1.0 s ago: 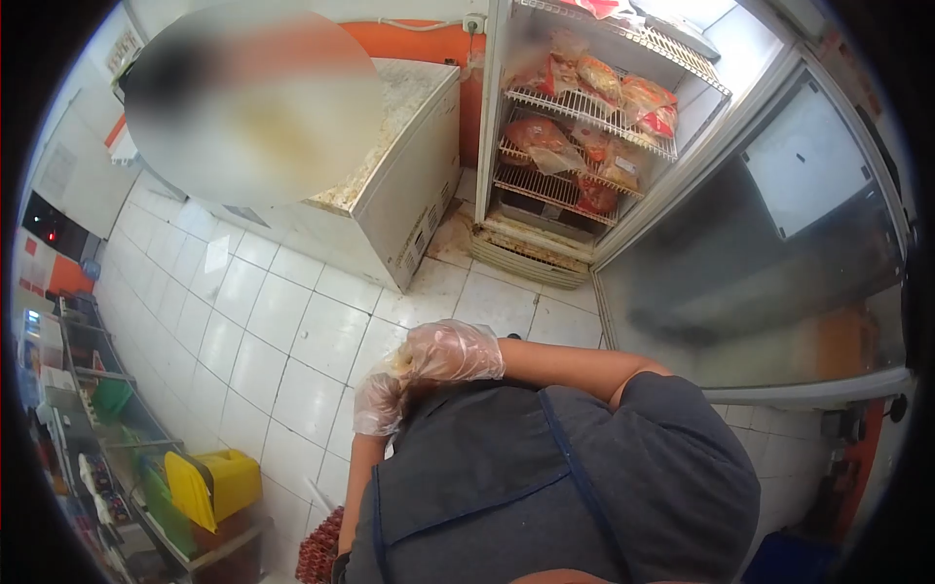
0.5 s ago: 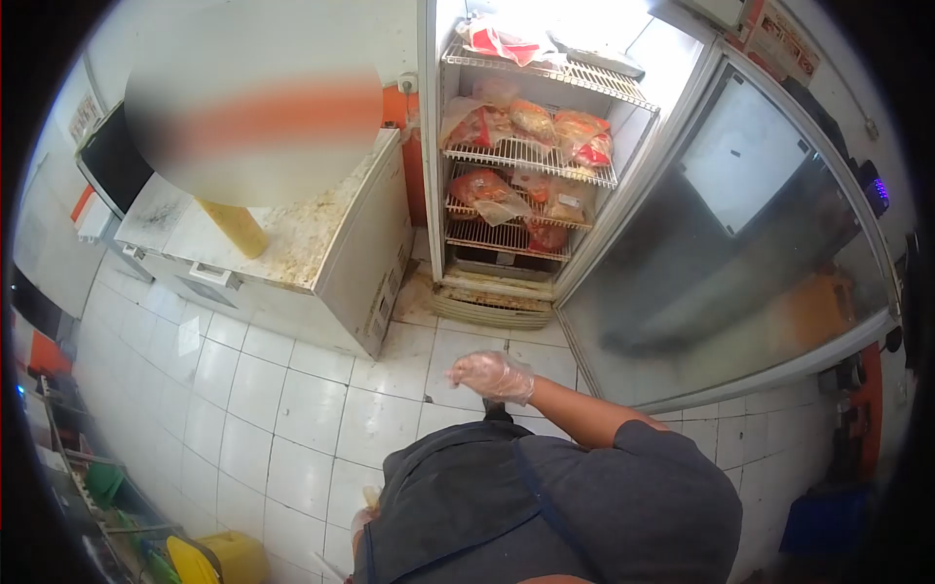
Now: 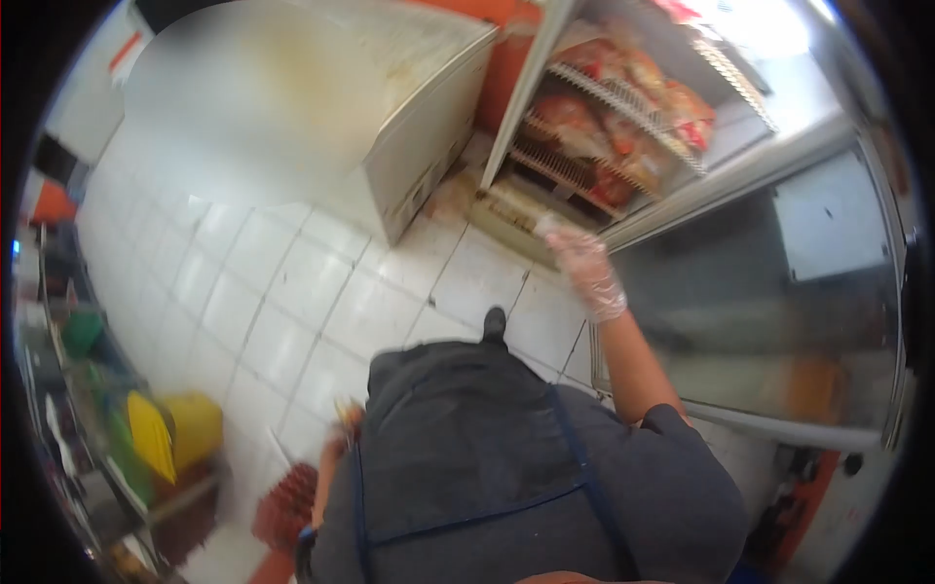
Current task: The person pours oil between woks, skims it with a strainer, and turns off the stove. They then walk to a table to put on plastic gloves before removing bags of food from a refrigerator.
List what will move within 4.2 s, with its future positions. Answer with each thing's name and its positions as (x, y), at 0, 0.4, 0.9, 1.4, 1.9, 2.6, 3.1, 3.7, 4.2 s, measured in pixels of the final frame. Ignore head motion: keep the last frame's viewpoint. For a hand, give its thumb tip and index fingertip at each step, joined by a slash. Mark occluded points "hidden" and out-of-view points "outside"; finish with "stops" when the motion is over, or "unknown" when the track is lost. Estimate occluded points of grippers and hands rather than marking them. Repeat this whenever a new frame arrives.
orange printed food bag with a pink dot: (348, 413) (356, 410) (360, 416) (372, 372) (474, 206) (511, 201) (500, 230) (441, 317) (458, 299)
left hand: (352, 402)/(347, 410) (363, 412)/(358, 430) (358, 420)/(358, 431) (373, 368)/(368, 369) (439, 186)/(447, 191) (518, 224)/(494, 213) (517, 252)/(501, 239) (453, 317)/(450, 328) (469, 305)/(466, 314)
right hand: (554, 237)/(546, 233) (597, 238)/(591, 221) (667, 207)/(662, 182) (626, 173)/(615, 166) (516, 169)/(481, 180) (546, 177)/(526, 184) (521, 207)/(499, 180) (590, 137)/(584, 145) (605, 149)/(596, 149)

